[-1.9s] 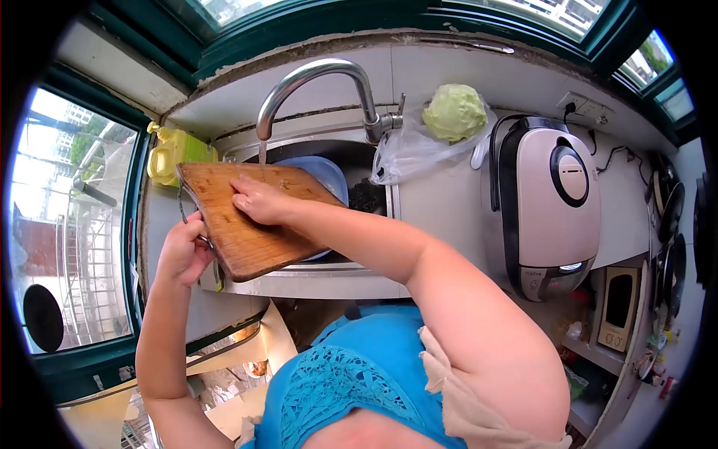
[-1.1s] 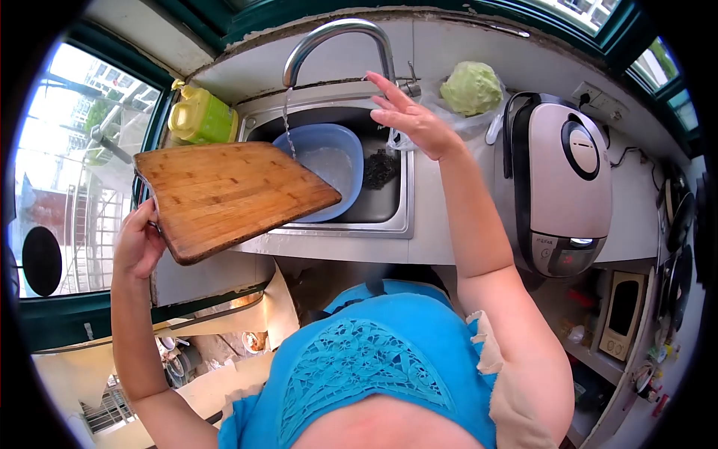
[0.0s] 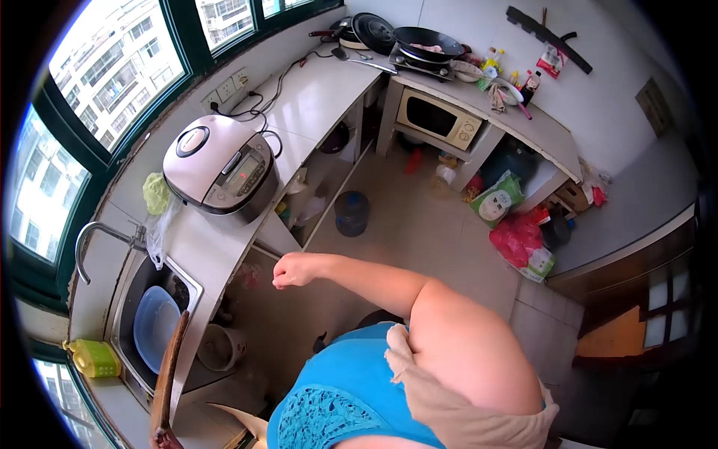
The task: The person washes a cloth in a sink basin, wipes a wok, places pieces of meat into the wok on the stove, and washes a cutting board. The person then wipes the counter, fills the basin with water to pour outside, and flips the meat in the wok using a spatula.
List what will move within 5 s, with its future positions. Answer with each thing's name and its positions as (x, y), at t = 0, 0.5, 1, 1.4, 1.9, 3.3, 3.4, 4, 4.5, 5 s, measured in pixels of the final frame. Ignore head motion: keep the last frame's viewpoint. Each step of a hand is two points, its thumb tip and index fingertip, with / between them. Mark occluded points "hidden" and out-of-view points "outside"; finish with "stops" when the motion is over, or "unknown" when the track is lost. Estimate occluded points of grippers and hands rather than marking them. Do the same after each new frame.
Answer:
wooden cutting board: (167, 382) (179, 345) (230, 330) (291, 309) (388, 269) (376, 211) (376, 197) (369, 155) (352, 128) (329, 91)
beige dishcloth: (497, 99) (497, 99) (497, 99) (494, 89) (440, 129) (362, 75) (357, 77) (305, 105) (314, 73) (346, 74)
left hand: (152, 436)/(152, 423) (171, 386)/(170, 379) (214, 322)/(213, 316) (290, 261)/(281, 262) (448, 323)/(421, 323) (426, 231)/(400, 246) (423, 211)/(401, 225) (402, 163)/(384, 175) (410, 122)/(382, 137) (352, 88)/(330, 92)
right hand: (280, 289)/(273, 284) (432, 201)/(428, 198) (498, 154)/(495, 153) (494, 102)/(497, 98) (439, 121)/(434, 126) (353, 73)/(357, 67) (343, 76)/(349, 67) (302, 119)/(287, 118) (308, 80)/(305, 72) (349, 80)/(341, 75)

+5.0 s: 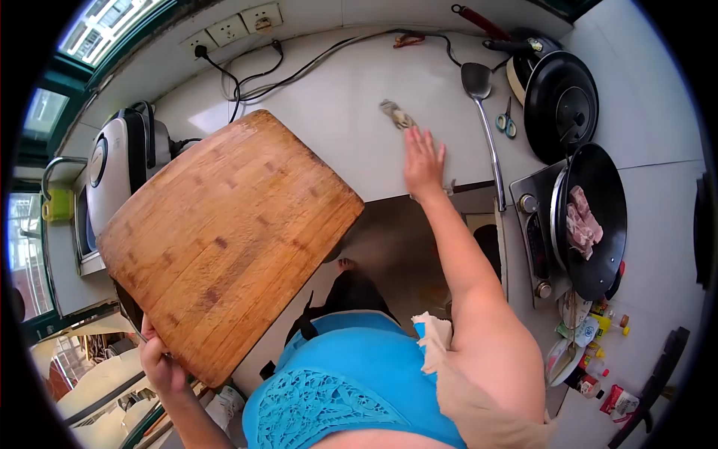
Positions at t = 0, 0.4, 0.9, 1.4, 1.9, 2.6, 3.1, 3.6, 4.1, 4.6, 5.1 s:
wooden cutting board: (224, 238) (324, 157) (346, 148) stops
beige dishcloth: (413, 140) (477, 254) (536, 369) (518, 316) (521, 387) (520, 387) (439, 359) (190, 389) (135, 362) (89, 292) (97, 278)
left hand: (169, 345)/(161, 300) (236, 206)/(248, 179) (275, 175)/(282, 157) (250, 287)/(261, 269) (256, 333)/(272, 317) (279, 375)/(286, 365) (288, 409)/(290, 400) (262, 421)/(261, 416) (225, 412)/(224, 407) (171, 386)/(170, 381) (148, 368)/(148, 363)
right hand: (411, 153)/(410, 131) (460, 240)/(459, 227) (531, 366)/(537, 359) (509, 283)/(522, 274) (527, 365)/(529, 362) (529, 358)/(541, 352) (448, 327)/(453, 317) (198, 369)/(190, 360) (135, 349)/(133, 340) (84, 278)/(84, 276) (114, 269)/(108, 260)

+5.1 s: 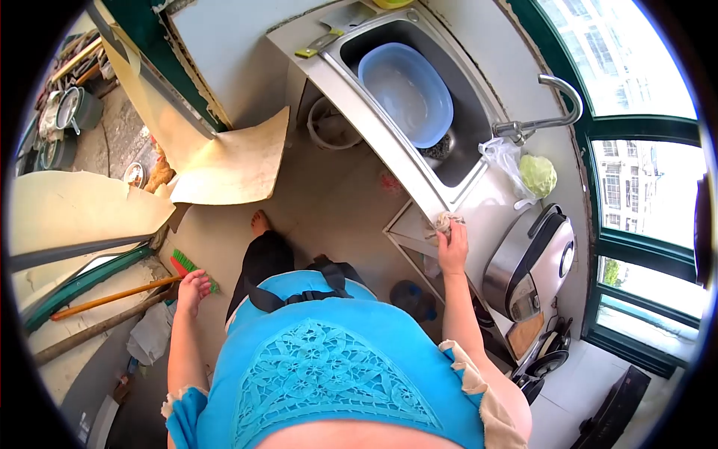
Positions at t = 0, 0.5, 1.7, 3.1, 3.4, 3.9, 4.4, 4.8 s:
beige dishcloth: (445, 226) (311, 83) (426, 166) (429, 161) (411, 142) (445, 194) (486, 223) (486, 223)
thin bent plywood sheet: (233, 166) (233, 166) (210, 145) (159, 143) (157, 131) (155, 136) stops
left hand: (200, 281)/(204, 271) (186, 209)/(198, 201) (199, 135)/(205, 119) (127, 135)/(125, 117) (123, 132)/(117, 112) (274, 143)/(282, 136) (293, 154)/(298, 148) (312, 145)/(310, 147)
right hand: (439, 233)/(449, 221) (313, 70)/(326, 63) (431, 134)/(431, 139) (433, 132)/(434, 137) (399, 136)/(409, 128) (455, 186)/(458, 175) (514, 138)/(513, 138) (438, 136)/(433, 148)

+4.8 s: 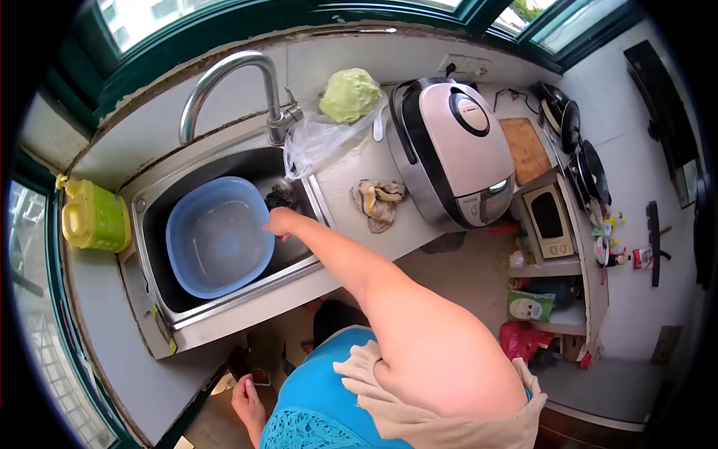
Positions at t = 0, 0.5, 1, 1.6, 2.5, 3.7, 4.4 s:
blue plastic basin: (220, 236) (230, 207) (235, 207) (224, 234) (224, 234) (197, 240) (192, 272)
chrome faucet lever: (292, 103) (292, 103) (292, 103) (288, 116) (279, 129) (266, 132) (289, 111)
left hand: (247, 381)/(249, 377) (257, 364)/(257, 359) (265, 385)/(263, 377) (260, 398)/(258, 391) (258, 421)/(256, 415) (201, 345)/(207, 330) (212, 326)/(215, 312)
right hand: (263, 227)/(276, 235) (224, 226)/(223, 223) (230, 221)/(231, 217) (296, 107)/(284, 96) (290, 133)/(283, 119) (256, 225)/(260, 226) (288, 102)/(297, 88)

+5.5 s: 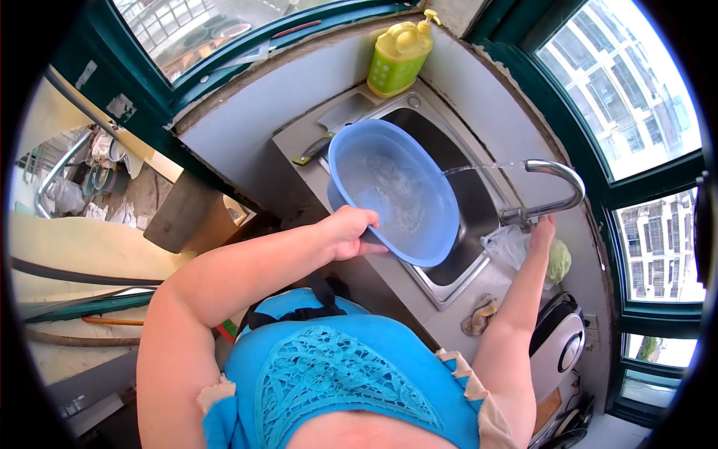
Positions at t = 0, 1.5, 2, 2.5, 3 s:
blue plastic basin: (393, 192) (156, 262) (105, 183) (120, 158) (134, 158)
chrome faucet lever: (533, 224) (466, 266) stops
wide torn beige curtain panel: (90, 258) (90, 258) (90, 258) (38, 239) (44, 273)
left hand: (376, 223)/(377, 219) (100, 340)/(110, 334) (50, 280)/(48, 274) (59, 246)/(59, 219) (55, 255)/(58, 246)
right hand: (541, 217)/(548, 214) (180, 306)/(187, 295) (108, 232)/(113, 228) (122, 175)/(126, 176) (136, 164)/(138, 163)

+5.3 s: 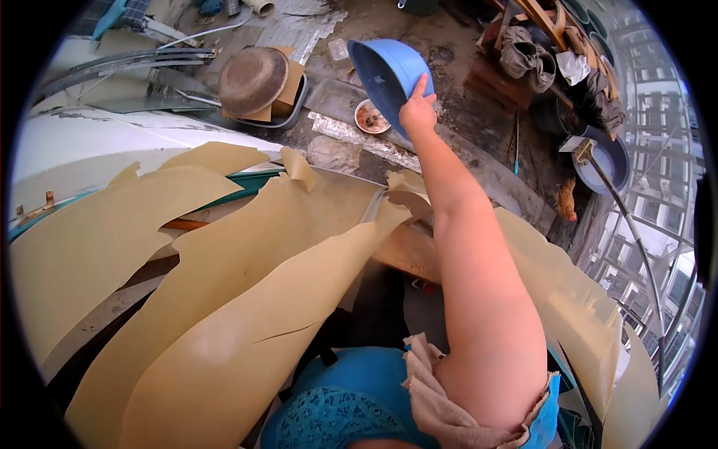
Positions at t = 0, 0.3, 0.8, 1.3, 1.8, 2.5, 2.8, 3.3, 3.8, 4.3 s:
blue plastic basin: (390, 85) (388, 71) (503, 43) (440, 365) outside (516, 415) (516, 426) stops
thin bent plywood sheet: (408, 200) (408, 200) (408, 200) (408, 200) (408, 200) (408, 200) (501, 315) (492, 299) (462, 336) (469, 352)
wide torn beige curtain panel: (230, 309) (227, 351) (151, 380) (58, 351) (330, 307) stops
left hand: outside outside outside outside outside (409, 414)/(419, 400) (508, 311)/(525, 295) (480, 296)/(480, 284) (420, 337)/(423, 331) (448, 351)/(446, 344)
right hand: (414, 101)/(429, 77) (423, 102)/(435, 68) (536, 142)/(523, 128) (429, 448)/(429, 442) outside (487, 426)/(482, 421) outside outside (469, 446)/(474, 439) (468, 436)/(474, 429)

